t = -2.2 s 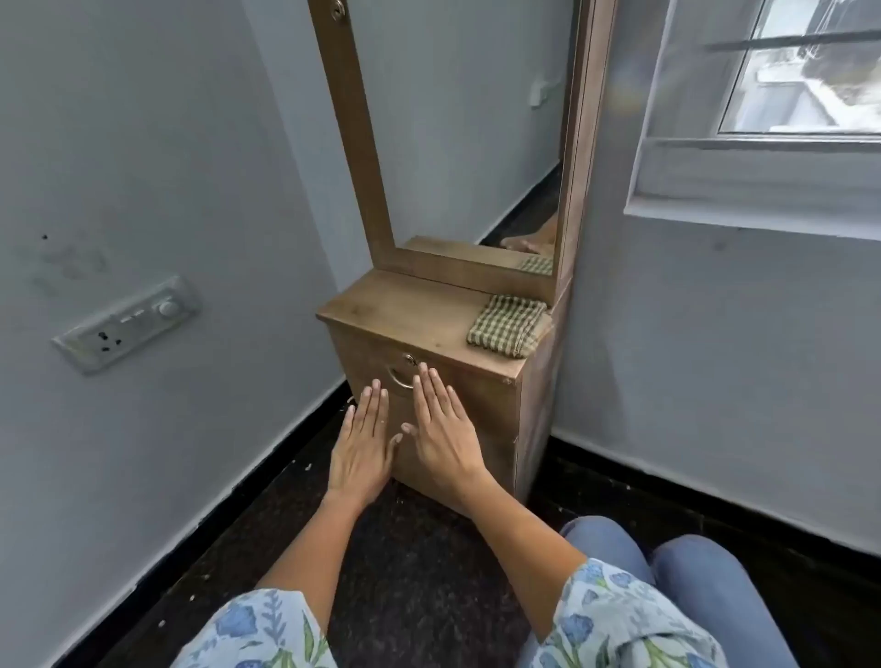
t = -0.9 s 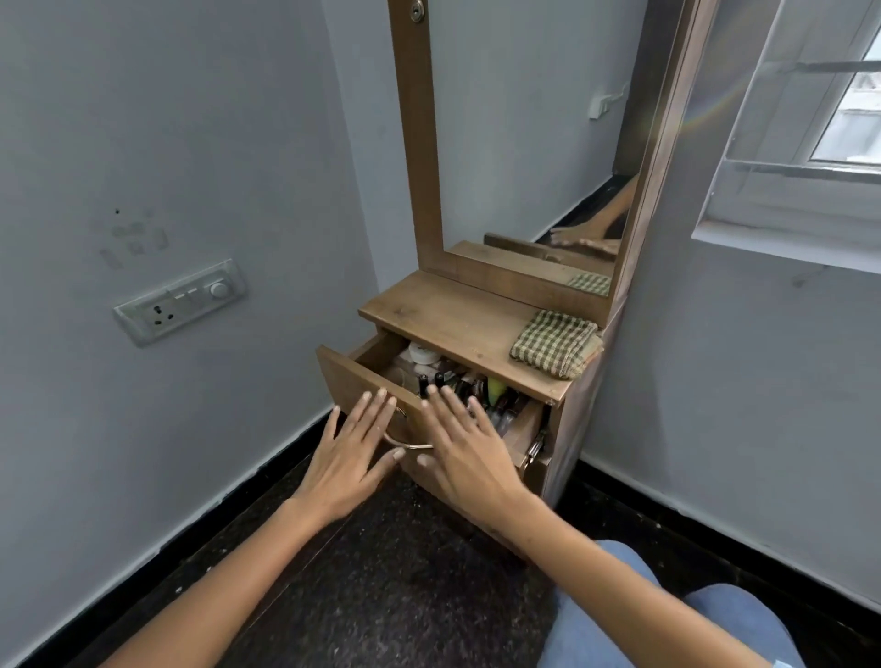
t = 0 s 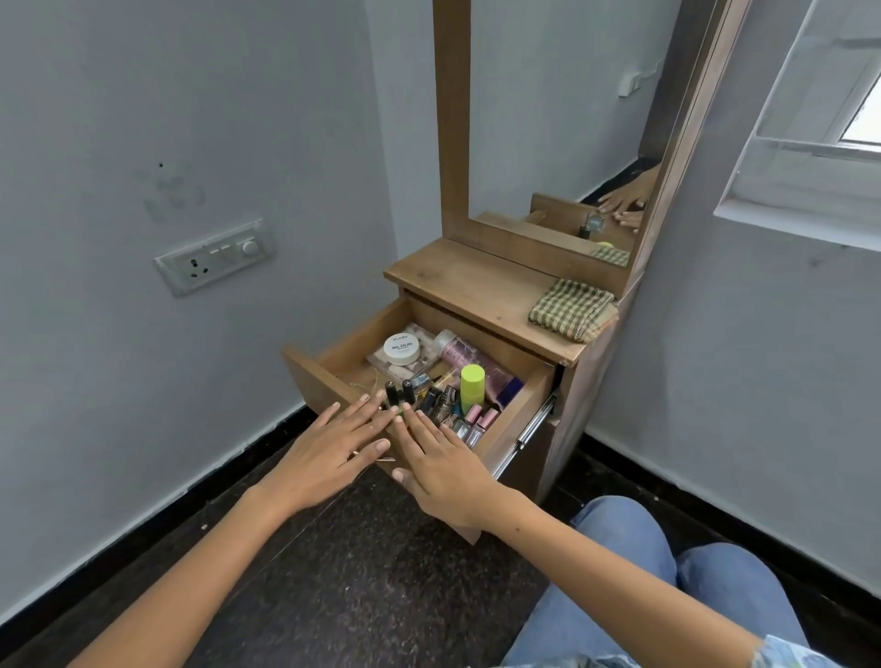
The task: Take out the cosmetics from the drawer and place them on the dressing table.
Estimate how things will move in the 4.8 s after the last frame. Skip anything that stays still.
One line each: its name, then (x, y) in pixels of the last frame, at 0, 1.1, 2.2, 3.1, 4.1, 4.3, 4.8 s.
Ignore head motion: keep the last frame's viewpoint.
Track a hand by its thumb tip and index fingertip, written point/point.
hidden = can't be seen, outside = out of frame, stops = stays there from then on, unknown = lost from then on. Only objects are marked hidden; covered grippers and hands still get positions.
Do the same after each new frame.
wooden drawer with metal handle: (413, 410) (401, 427) stops
lime green bottle: (472, 386) (472, 382) (430, 347) (430, 341) (480, 253) (470, 247) (466, 243)
clear perfume bottle with pink cap: (467, 421) (467, 421) (460, 422) (488, 313) (510, 262) (501, 253) (485, 246)
left hand: (387, 443)/(398, 406) (449, 377)/(442, 354) (444, 362)/(425, 348) (446, 349)/(429, 333) (488, 267)/(472, 249) (479, 261)/(464, 243) (456, 265)/(445, 248)
right hand: (394, 467)/(396, 413) (477, 385)/(470, 362) (455, 433)/(466, 409) (483, 318)/(497, 297) (500, 269)/(511, 260) (492, 261)/(501, 249) (479, 260)/(490, 250)

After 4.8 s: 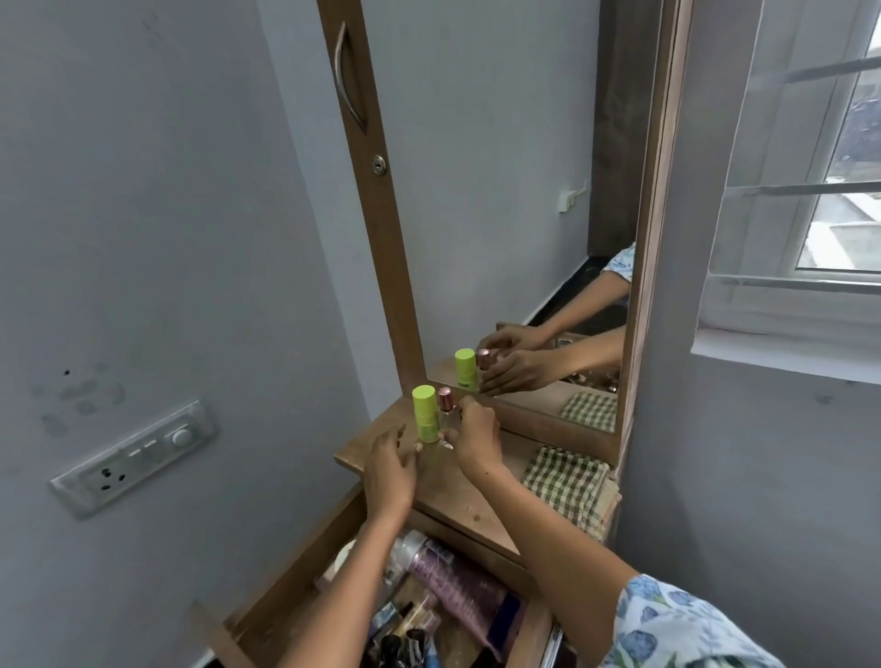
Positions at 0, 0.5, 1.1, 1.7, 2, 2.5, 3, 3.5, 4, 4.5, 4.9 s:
pink perfume bottle: outside outside outside outside outside outside (432, 639) (482, 490) (473, 434) (465, 430) (465, 430)
left hand: (417, 446)/(403, 424) (443, 648)/(444, 617) outside outside outside outside (430, 638)/(421, 603) (474, 506)/(469, 464) (464, 524)/(446, 473) (423, 625)/(422, 576) (393, 637)/(407, 600)
right hand: (444, 433)/(455, 418) (466, 577)/(449, 564) (490, 650)/(474, 642) outside outside (459, 667)/(454, 660) (447, 656)/(423, 558) (485, 496)/(484, 437) (473, 442)/(487, 438) (459, 485)/(473, 465) outside

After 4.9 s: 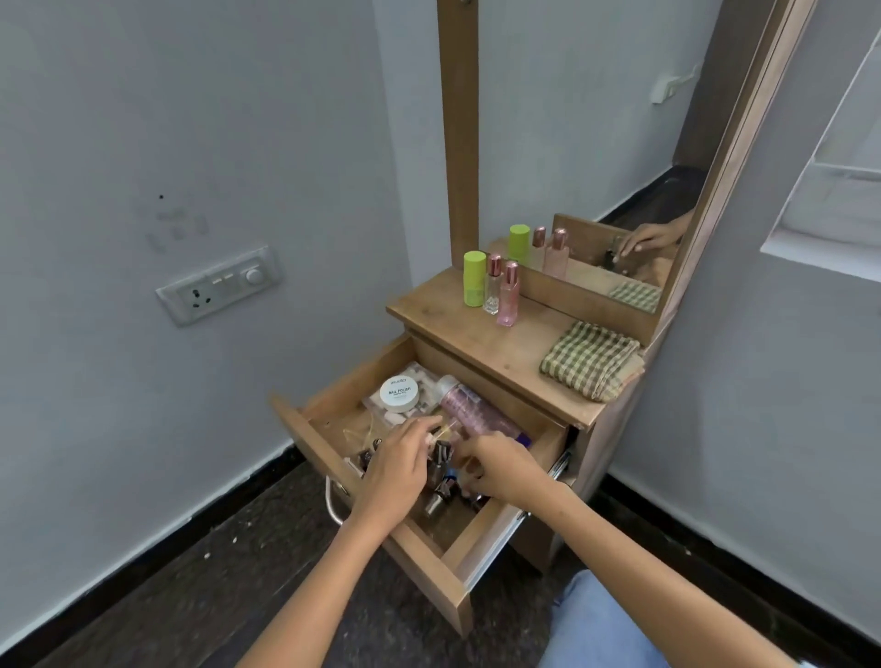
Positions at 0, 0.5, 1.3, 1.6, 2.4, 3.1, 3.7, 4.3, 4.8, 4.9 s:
small glass bottle with black cap: hidden (428, 449) (441, 433) (406, 419) (409, 425) (394, 413) (466, 324) (483, 310) stops
small glass bottle with black cap: hidden hidden hidden hidden (428, 499) (474, 394) (513, 329) (502, 315) stops
left hand: (427, 433)/(440, 413) (417, 435)/(431, 416) (446, 451)/(438, 419) (422, 427)/(410, 412) (423, 433)/(404, 405) (410, 422)/(394, 401) (476, 331)/(461, 317) (482, 321)/(477, 306) (425, 419)/(426, 387) (421, 422)/(422, 391)
right hand: (469, 483)/(453, 467) (454, 478)/(438, 471) (449, 436)/(448, 416) (451, 435)/(445, 413) (447, 485)/(438, 467) (470, 407)/(468, 375) (510, 337)/(516, 325) (502, 325)/(513, 315) (468, 416)/(458, 402) (465, 439)/(453, 427)

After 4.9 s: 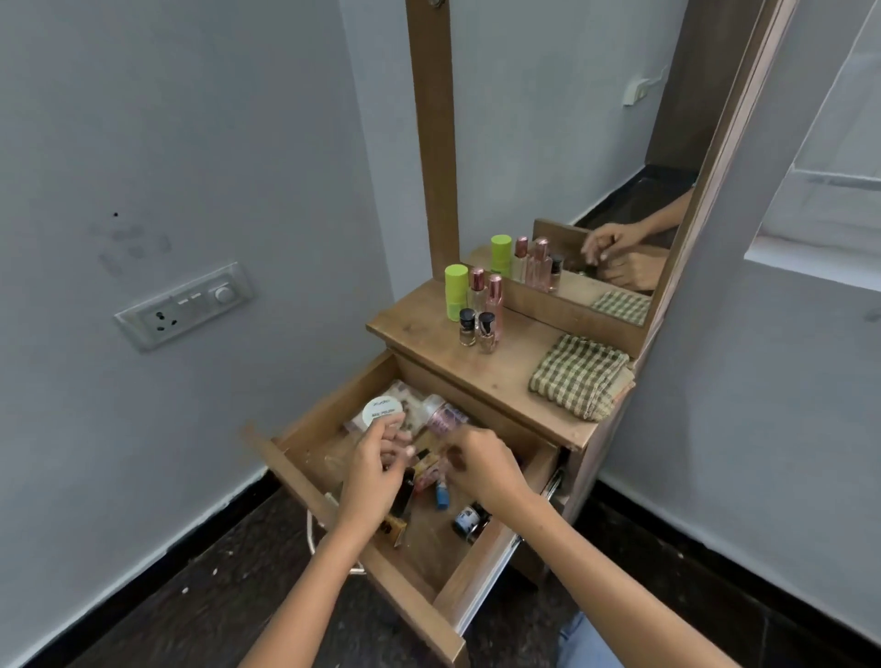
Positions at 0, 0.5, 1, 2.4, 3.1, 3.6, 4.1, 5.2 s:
blue lip balm tube: (442, 490) (442, 490) (442, 490) (440, 452) (401, 435) (404, 439) (403, 441) (456, 348)
small bottle with silver and black cap: hidden hidden hidden hidden (435, 485) (435, 485) (434, 488) (490, 345)
left hand: (406, 450)/(407, 416) (386, 464)/(396, 435) (364, 443)/(374, 429) (440, 453)/(445, 466) (409, 450)/(403, 437) (411, 453)/(404, 440) (408, 452)/(402, 439) (466, 360)/(456, 353)
right hand: (454, 464)/(440, 452) (432, 479)/(418, 463) (447, 478)/(430, 467) (453, 467)/(458, 449) (459, 483)/(445, 461) (435, 481)/(439, 444) (436, 484)/(429, 446) (485, 358)/(498, 342)

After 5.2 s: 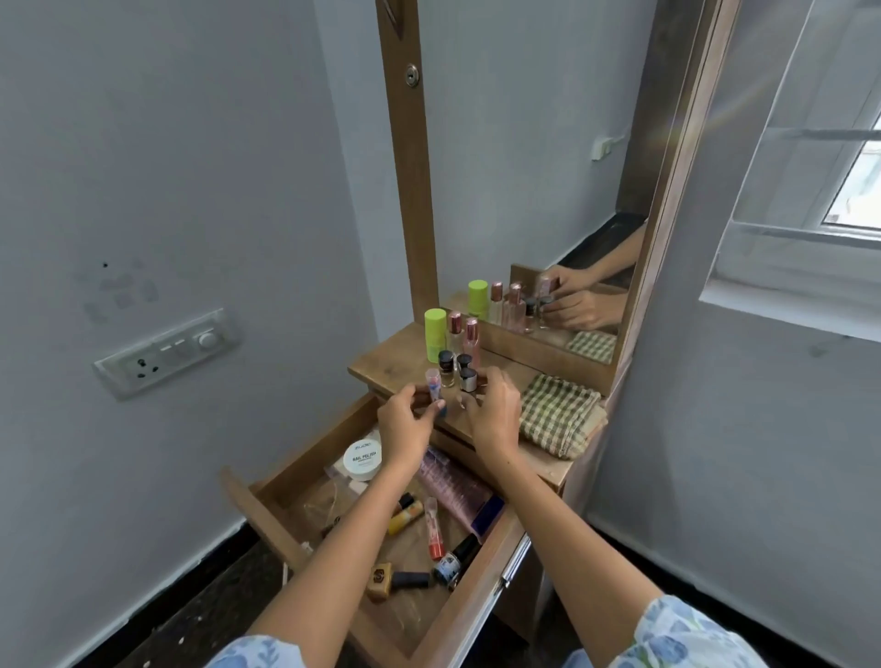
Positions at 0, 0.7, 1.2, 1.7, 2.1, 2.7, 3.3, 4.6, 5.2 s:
blue lip balm tube: (435, 390) (446, 371) stops
red lip balm tube: (434, 529) (434, 529) (434, 529) (429, 535) (423, 478) (371, 473) (380, 471) (433, 395) (449, 387)
yellow lip balm tube: (405, 518) (405, 518) (405, 518) (405, 518) (405, 518) (405, 518) (411, 538) (466, 388) (465, 387)
left hand: (444, 401)/(435, 394) (446, 393)/(442, 378) (421, 501)/(431, 479) (404, 500)/(412, 475) (405, 493)/(401, 475) (375, 476)/(374, 471) (383, 477)/(378, 470) (441, 398)/(432, 396) (450, 405)/(445, 394)
right hand: (464, 399)/(475, 383) (467, 403)/(477, 384) (442, 504)/(430, 487) (437, 517)/(439, 511) (417, 499)/(421, 481) (426, 514)/(404, 496) (426, 514)/(414, 499) (463, 398)/(474, 388) (463, 408)/(474, 396)

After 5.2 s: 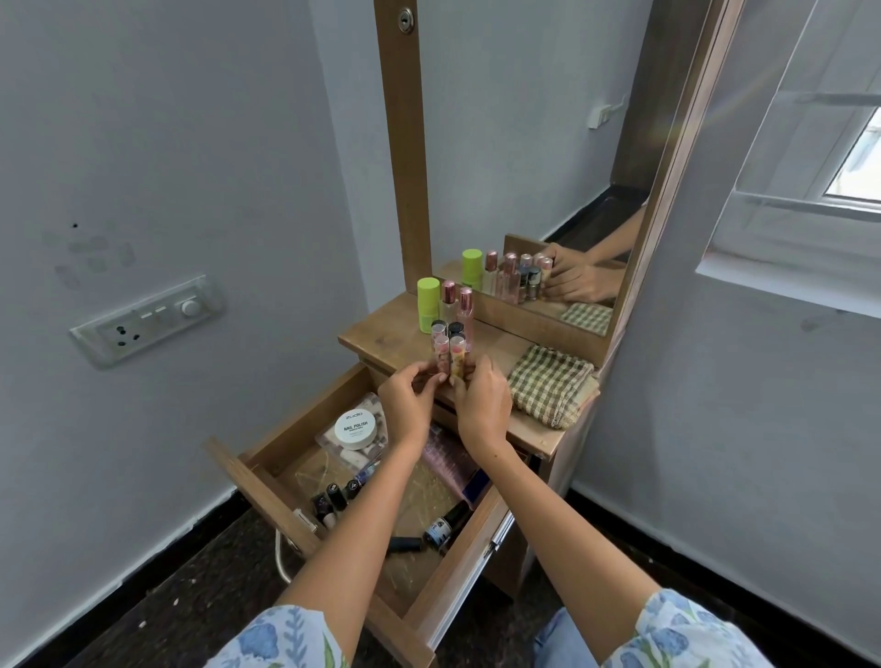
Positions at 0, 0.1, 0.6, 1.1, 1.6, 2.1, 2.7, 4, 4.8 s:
mustard nail polish with black cap: (398, 545) (398, 545) (398, 545) (383, 549) (318, 455) (333, 451) (379, 441) (430, 360) (430, 360)
clear nail polish with black cap: hidden hidden hidden hidden (358, 510) (364, 497) (454, 392) (473, 361) (473, 361)
left hand: (443, 376)/(438, 365) (440, 382)/(434, 368) (394, 523)/(402, 503) (383, 519)/(386, 517) (337, 458)/(323, 443) (345, 460)/(336, 441) (392, 443)/(384, 423) (406, 453)/(406, 434) (428, 509)/(418, 501)
right hand: (457, 378)/(468, 367) (458, 387)/(470, 371) (428, 486)/(416, 458) (438, 479)/(423, 466) (422, 486)/(417, 470) (363, 507)/(357, 483) (458, 393)/(456, 377) (445, 463)/(431, 451) (466, 457)/(457, 435)

